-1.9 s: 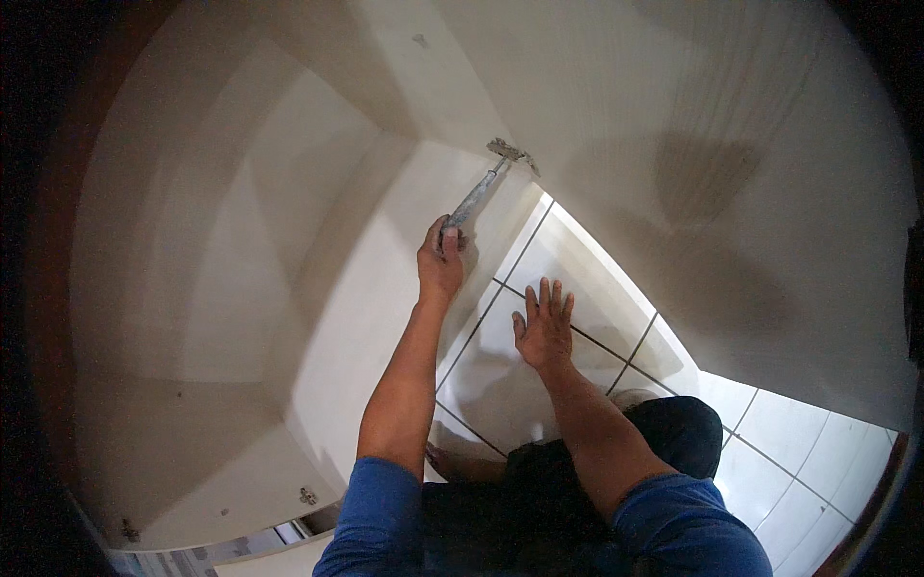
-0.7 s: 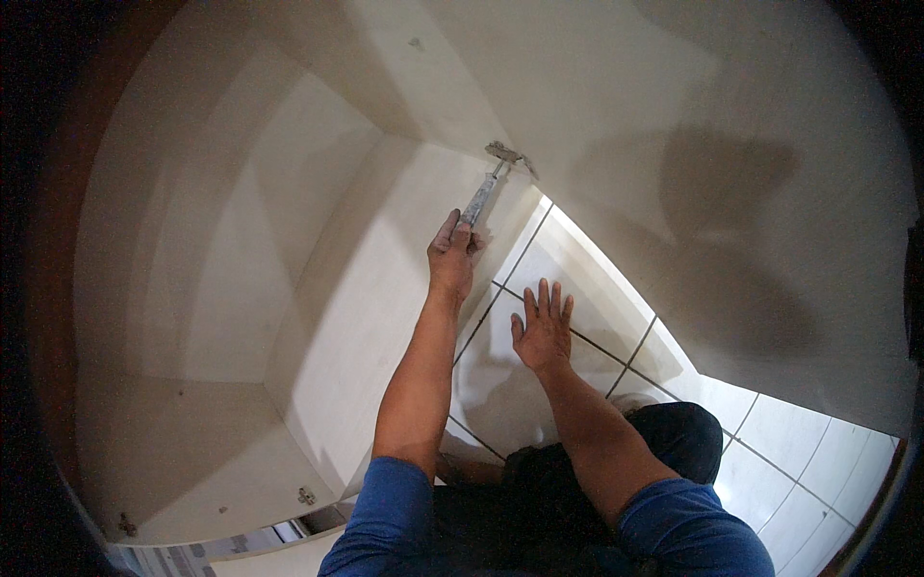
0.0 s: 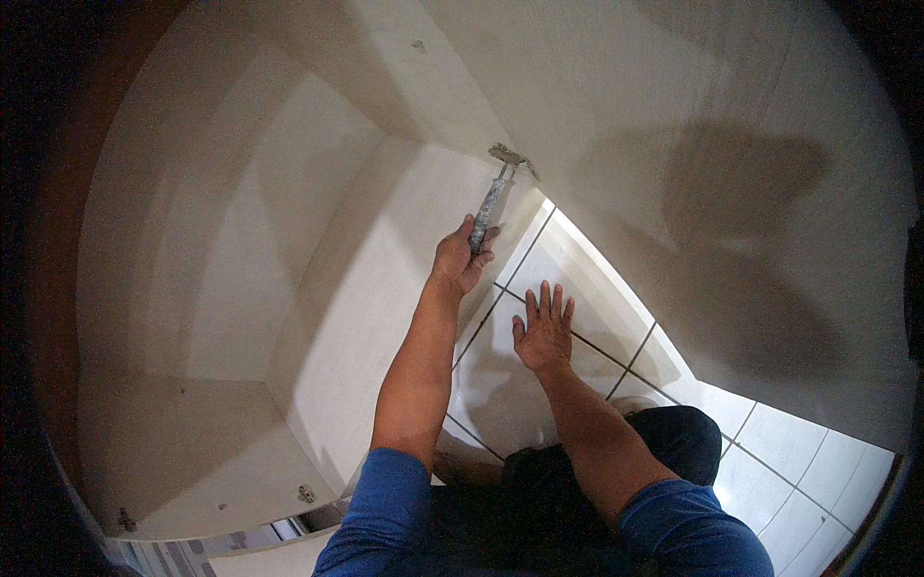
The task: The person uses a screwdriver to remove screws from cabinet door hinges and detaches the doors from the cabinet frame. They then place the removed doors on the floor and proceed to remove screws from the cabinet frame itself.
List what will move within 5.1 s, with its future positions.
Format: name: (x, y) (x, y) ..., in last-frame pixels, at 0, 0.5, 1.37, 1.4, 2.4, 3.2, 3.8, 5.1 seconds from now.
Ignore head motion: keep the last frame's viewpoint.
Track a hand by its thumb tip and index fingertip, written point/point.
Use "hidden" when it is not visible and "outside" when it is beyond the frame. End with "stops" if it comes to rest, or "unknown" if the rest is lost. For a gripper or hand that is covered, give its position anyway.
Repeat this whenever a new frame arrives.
gray-handled screwdriver: (488, 208) (488, 205) (492, 208) (493, 207) (483, 193) (491, 211) (482, 191) (486, 180)
left hand: (473, 217)/(483, 219) (480, 209)/(490, 216) (486, 205)/(499, 220) (486, 204)/(495, 217) (484, 202)/(482, 199) (500, 189)/(505, 195) (491, 192)/(490, 183) (496, 183)/(489, 185)

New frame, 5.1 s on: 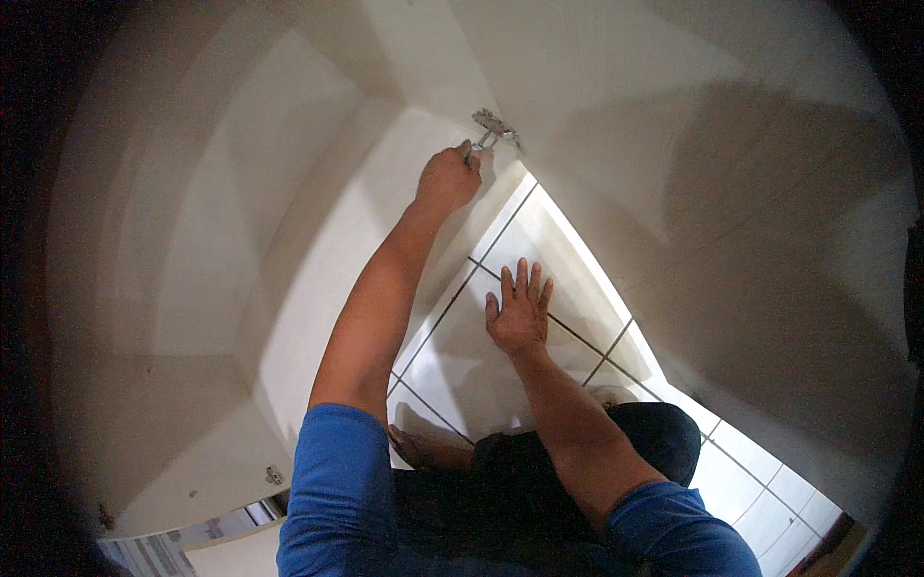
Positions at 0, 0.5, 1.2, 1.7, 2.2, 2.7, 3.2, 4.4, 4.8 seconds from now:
gray-handled screwdriver: (468, 153) (468, 148) (405, 354) (444, 376) (372, 417) (294, 373) (346, 407) (527, 347) (551, 335)
cream cabinet door with metal handle: (700, 188) (700, 188) (700, 188) outside (245, 155) (255, 124) (229, 127) (229, 127) (232, 138)
left hand: (477, 157)/(471, 159) (476, 156)/(466, 157) (420, 341)/(417, 344) (472, 372)/(458, 341) (397, 396)/(382, 384) (285, 344)/(286, 340) (309, 387)/(320, 367) (300, 369)/(289, 365) (314, 347)/(303, 331)

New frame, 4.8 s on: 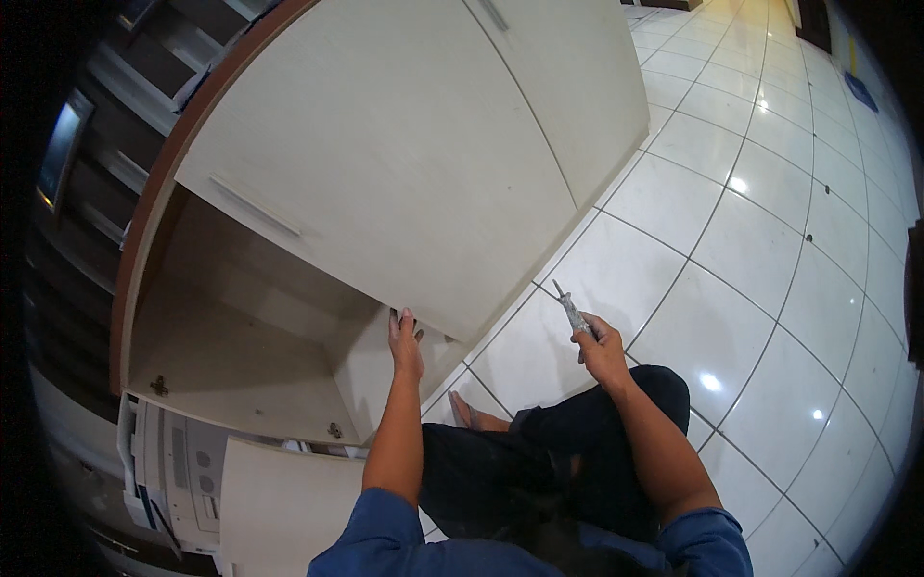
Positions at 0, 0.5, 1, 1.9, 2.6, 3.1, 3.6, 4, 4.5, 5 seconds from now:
gray-handled screwdriver: (576, 317) (582, 312) (586, 313) (577, 315) (582, 316) (571, 393) (548, 379) (720, 313) (544, 276) (523, 221)
cream cabinet door with metal handle: (390, 159) (409, 160) (411, 152) (393, 164) (399, 169) (434, 175) (464, 173) (585, 125) (478, 186) (470, 192)
left hand: (405, 312)/(395, 309) (420, 310)/(425, 308) (417, 312)/(421, 307) (420, 318)/(425, 316) (423, 320)/(429, 316) (507, 360)/(492, 339) (613, 371)/(599, 323) (566, 372)/(562, 345) (529, 340)/(528, 329) (489, 316)/(496, 316)
right hand: (575, 332)/(574, 317) (591, 320)/(586, 310) (590, 321)/(587, 312) (585, 325)/(580, 315) (582, 329)/(587, 312) (582, 407)/(587, 374) (552, 366)/(561, 322) (734, 286)/(768, 247) (543, 264)/(552, 218) (528, 247)/(500, 240)

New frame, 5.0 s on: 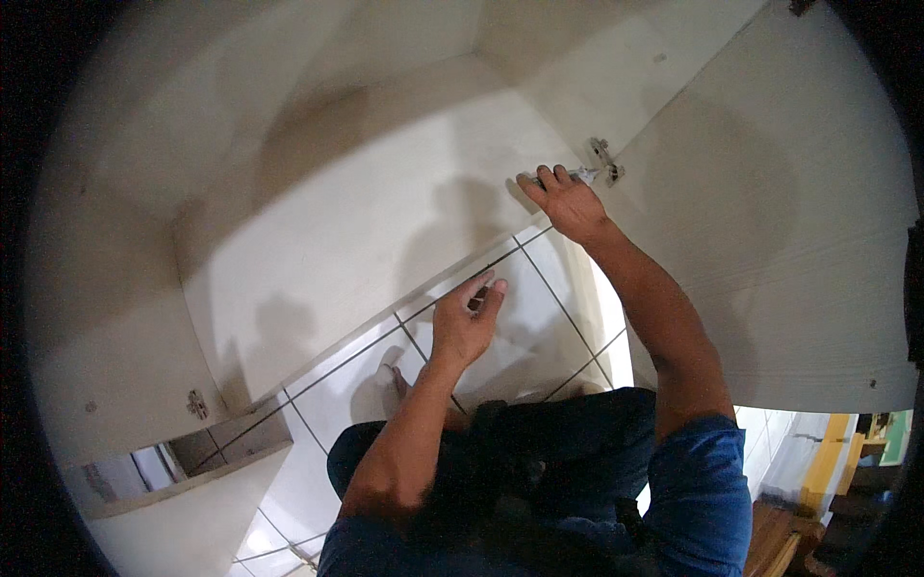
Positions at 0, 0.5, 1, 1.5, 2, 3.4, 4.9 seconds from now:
gray-handled screwdriver: (569, 176) (568, 166) (566, 164) (564, 164) (562, 164) (549, 178) (549, 168)
left hand: (502, 286)/(491, 279) (508, 295)/(491, 286) (510, 299)/(492, 289) (514, 303)/(495, 292) (514, 303)/(495, 292) (528, 183)/(525, 176) (534, 176)/(524, 164)
right hand: (552, 204)/(525, 178) (556, 192)/(535, 172) (551, 189)/(532, 170) (552, 187)/(531, 166) (543, 183)/(526, 163) (571, 159)/(555, 165) (575, 153)/(560, 155)

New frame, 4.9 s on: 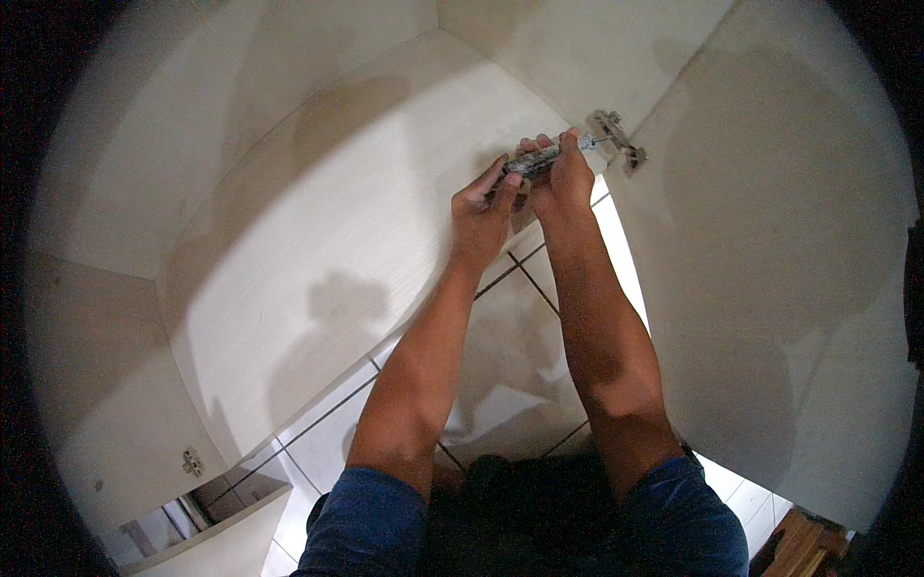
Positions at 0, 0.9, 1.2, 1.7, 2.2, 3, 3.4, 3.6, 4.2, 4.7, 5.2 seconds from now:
gray-handled screwdriver: (540, 159) (538, 159) (540, 164) (538, 156) (541, 166) (545, 159) (534, 178) (498, 203) outside hidden hidden
left hand: (517, 174)/(505, 158) (517, 179)/(504, 157) (515, 179)/(503, 157) (519, 179)/(507, 155) (522, 182)/(518, 160) (524, 182)/(516, 157) (490, 212)/(499, 202) (445, 259)/(465, 251) (397, 299)/(430, 248) (433, 285)/(410, 268) (424, 284)/(401, 269)
right hand: (574, 134)/(556, 136) (582, 128)/(550, 129) (583, 125)/(551, 128) (576, 124)/(543, 125) (579, 122)/(546, 121) (573, 116)/(540, 124) (515, 174)/(526, 166) (482, 288)/(466, 219) (603, 40)/(362, 13) unknown

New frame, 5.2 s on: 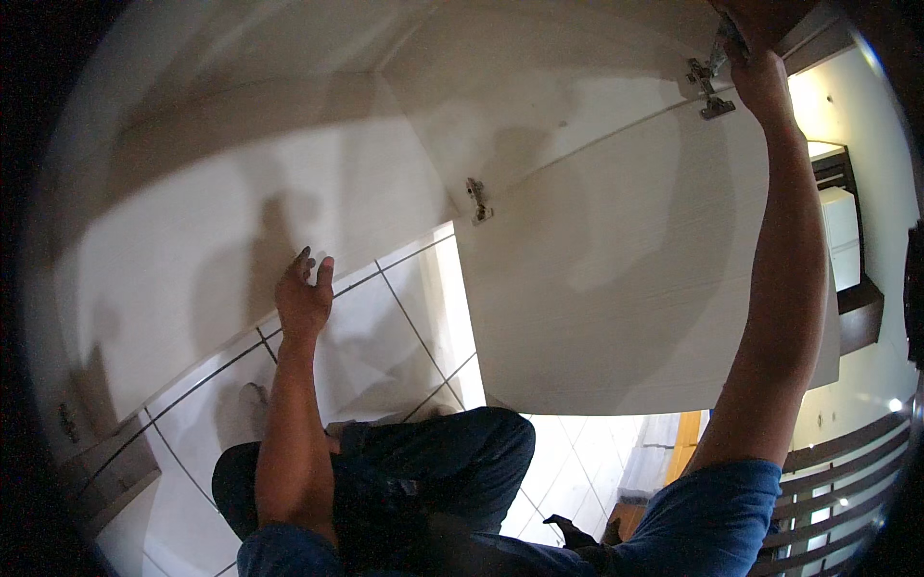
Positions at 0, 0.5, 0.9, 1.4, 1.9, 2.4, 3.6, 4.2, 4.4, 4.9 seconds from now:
gray-handled screwdriver: (725, 35) (733, 45) (734, 47) (734, 45) (733, 45) (734, 47) (701, 47) (722, 45) stops
left hand: (337, 263)/(312, 251) (348, 271)/(343, 287) (304, 270)/(316, 288) (300, 269)/(312, 288) stops
right hand: (750, 46)/(740, 18) (736, 46)/(738, 21) (737, 48)/(740, 24) (736, 47)/(740, 22) (751, 56)/(738, 27) (742, 48)/(736, 18) (710, 50)/(694, 22) (727, 41)/(714, 14) (728, 43)/(715, 16) (733, 45)/(721, 17)

